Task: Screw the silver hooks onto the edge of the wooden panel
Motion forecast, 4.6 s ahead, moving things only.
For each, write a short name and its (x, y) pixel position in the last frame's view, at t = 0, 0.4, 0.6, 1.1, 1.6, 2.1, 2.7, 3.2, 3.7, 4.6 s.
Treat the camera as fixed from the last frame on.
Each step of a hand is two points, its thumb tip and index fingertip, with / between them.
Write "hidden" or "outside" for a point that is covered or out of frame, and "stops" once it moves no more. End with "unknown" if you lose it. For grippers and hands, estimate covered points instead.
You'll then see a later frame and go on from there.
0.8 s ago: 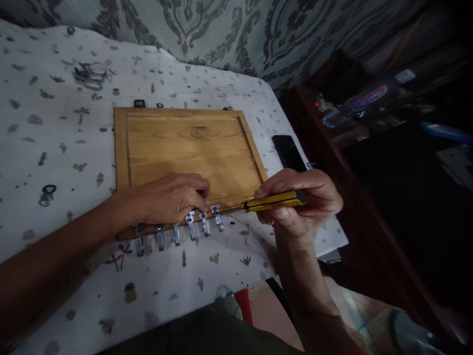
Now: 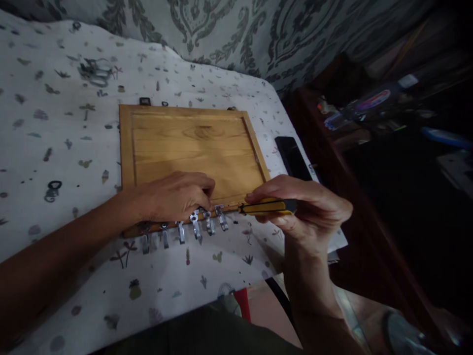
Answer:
right hand: (268, 221)/(269, 191) (270, 224)/(283, 192) (277, 219)/(275, 188) (277, 219)/(278, 182) (278, 204)/(287, 189) (268, 204)/(278, 187) (262, 207)/(282, 195) (264, 216)/(275, 196) (262, 212)/(264, 189) (254, 213)/(261, 201)

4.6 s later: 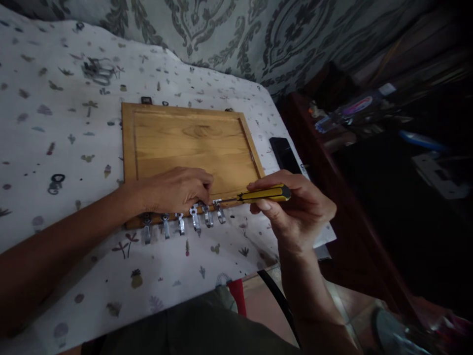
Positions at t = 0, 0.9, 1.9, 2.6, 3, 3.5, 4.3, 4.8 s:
yellow and black screwdriver: (255, 195) (267, 197) (258, 203) (259, 201) (266, 201) (259, 197) (256, 193) (255, 195)
right hand: (250, 201)/(256, 190) (272, 198)/(278, 191) (266, 211)/(261, 187) (258, 206)/(266, 194) (271, 203)/(271, 190) (262, 196)/(265, 187) (262, 203)/(266, 173) (253, 199)/(264, 187)

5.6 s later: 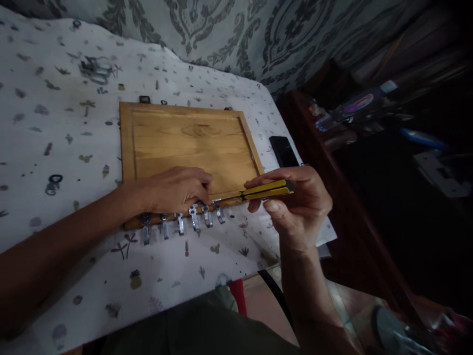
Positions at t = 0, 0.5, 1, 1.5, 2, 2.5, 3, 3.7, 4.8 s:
yellow and black screwdriver: (257, 192) (264, 198) (261, 201) (275, 199) (277, 193) (269, 194) (272, 188) (271, 188) (265, 189)
right hand: (261, 205)/(270, 182) (277, 199)/(281, 187) (262, 208)/(273, 192) (276, 212)/(268, 185) (276, 208)/(271, 178) (262, 206)/(262, 188) (276, 189)/(273, 178) (277, 198)/(268, 171) (260, 194)/(264, 183)

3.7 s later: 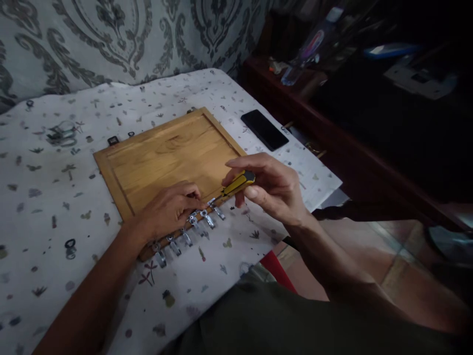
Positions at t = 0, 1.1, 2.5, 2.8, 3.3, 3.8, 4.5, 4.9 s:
right hand: (240, 195)/(228, 172) (229, 194)/(230, 182) (230, 198)/(224, 184) (229, 199)/(225, 188) (223, 202)/(227, 188) (247, 186)/(247, 173) (234, 183)/(239, 176) (231, 184)/(236, 175)

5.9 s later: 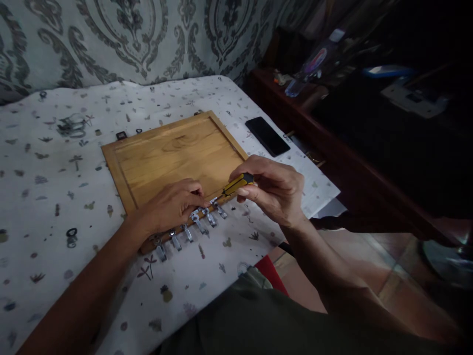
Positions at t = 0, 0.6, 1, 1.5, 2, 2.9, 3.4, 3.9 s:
yellow and black screwdriver: (234, 185) (234, 185) (247, 182) (241, 186) (237, 193) (236, 189) (236, 191) (249, 182)
right hand: (232, 192)/(228, 181) (228, 188)/(230, 179) (258, 174)/(255, 165) (246, 181)/(244, 174) (239, 198)/(235, 185) (238, 194)/(239, 181) (238, 201)/(233, 184) (258, 179)/(261, 169)

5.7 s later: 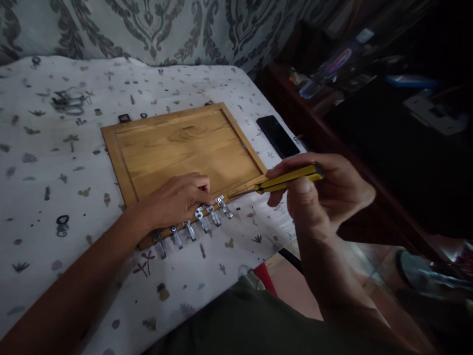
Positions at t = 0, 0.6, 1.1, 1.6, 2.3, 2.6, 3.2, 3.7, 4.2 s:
yellow and black screwdriver: hidden (256, 186) (254, 190) (251, 185) (252, 191) (254, 187) (252, 186) (269, 182) (260, 186)

